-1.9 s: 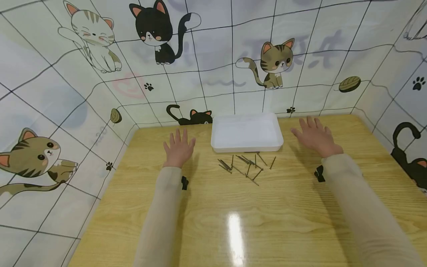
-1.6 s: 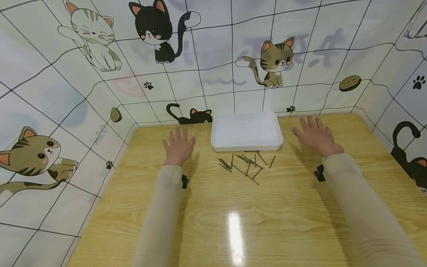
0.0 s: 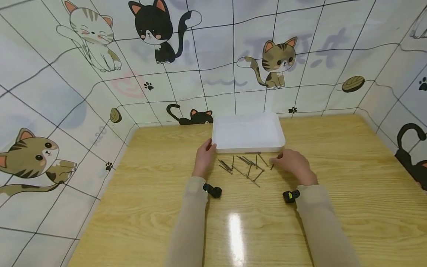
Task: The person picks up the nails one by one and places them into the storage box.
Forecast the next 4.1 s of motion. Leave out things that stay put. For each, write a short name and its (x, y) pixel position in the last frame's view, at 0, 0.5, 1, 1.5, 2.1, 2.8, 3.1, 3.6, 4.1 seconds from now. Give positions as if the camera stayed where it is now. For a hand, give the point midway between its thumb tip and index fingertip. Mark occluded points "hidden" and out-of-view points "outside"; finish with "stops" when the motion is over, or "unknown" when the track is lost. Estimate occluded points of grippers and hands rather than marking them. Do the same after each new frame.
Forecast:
dark metal nail: (273, 165) (276, 161) (276, 161) (276, 162) (261, 149) (253, 130) (253, 129) (259, 131) (260, 132)
right hand: (278, 163) (283, 165) (282, 166) (281, 165) (265, 151) (254, 129) (255, 127) (261, 129) (263, 133)

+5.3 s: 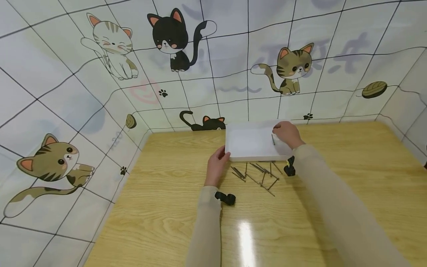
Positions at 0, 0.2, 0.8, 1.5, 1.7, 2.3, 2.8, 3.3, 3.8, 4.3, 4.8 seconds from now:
right hand: (277, 131) (279, 130) (283, 137) (284, 149) (285, 152) (282, 162) (279, 169) (277, 172) (280, 177) (279, 177) (281, 171)

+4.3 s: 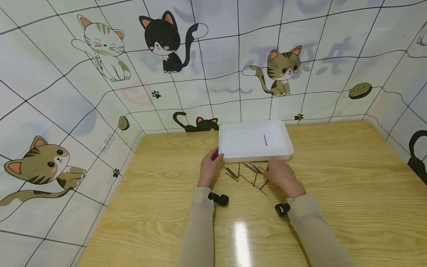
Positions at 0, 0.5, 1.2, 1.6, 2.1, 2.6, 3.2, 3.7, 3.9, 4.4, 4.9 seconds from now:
dark metal nail: (268, 167) (268, 166) (267, 162) (271, 152) (272, 140) stops
right hand: (271, 176) (272, 171) (268, 163) (273, 152) (274, 138) (273, 132) (273, 134) (272, 137) (272, 137) (272, 134) (270, 129)

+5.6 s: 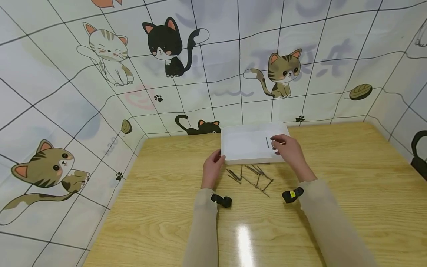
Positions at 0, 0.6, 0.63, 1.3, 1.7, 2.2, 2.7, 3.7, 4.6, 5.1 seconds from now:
dark metal nail: (262, 171) (262, 171) (262, 171) (262, 171) (262, 171) (261, 170) (262, 170) (262, 166) (270, 144) (273, 139)
right hand: (274, 140) (274, 149) (274, 149) (268, 163) (267, 167) (264, 172) (264, 173) (264, 165) (273, 144) (276, 138)

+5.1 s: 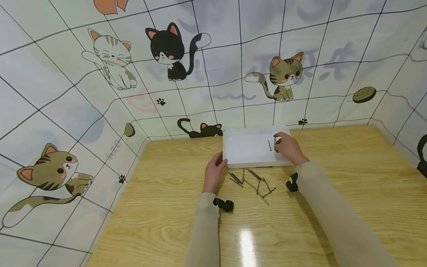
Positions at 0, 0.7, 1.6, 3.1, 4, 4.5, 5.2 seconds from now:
dark metal nail: (275, 142) (277, 146) (277, 149) hidden (277, 150) stops
right hand: (278, 141) (279, 144) (279, 145) (274, 142) (271, 155) (273, 162) (272, 170)

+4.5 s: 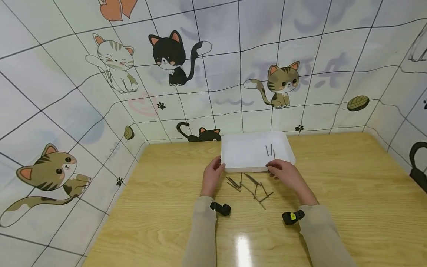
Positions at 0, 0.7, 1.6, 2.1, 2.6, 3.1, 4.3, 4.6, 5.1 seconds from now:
dark metal nail: hidden (265, 172) (267, 177) (266, 181) (266, 176) (262, 164) (268, 160) (272, 152) (275, 145)
right hand: (270, 166) (269, 174) (270, 178) (273, 182) (274, 181) (265, 167) (270, 159) (274, 153) (276, 145)

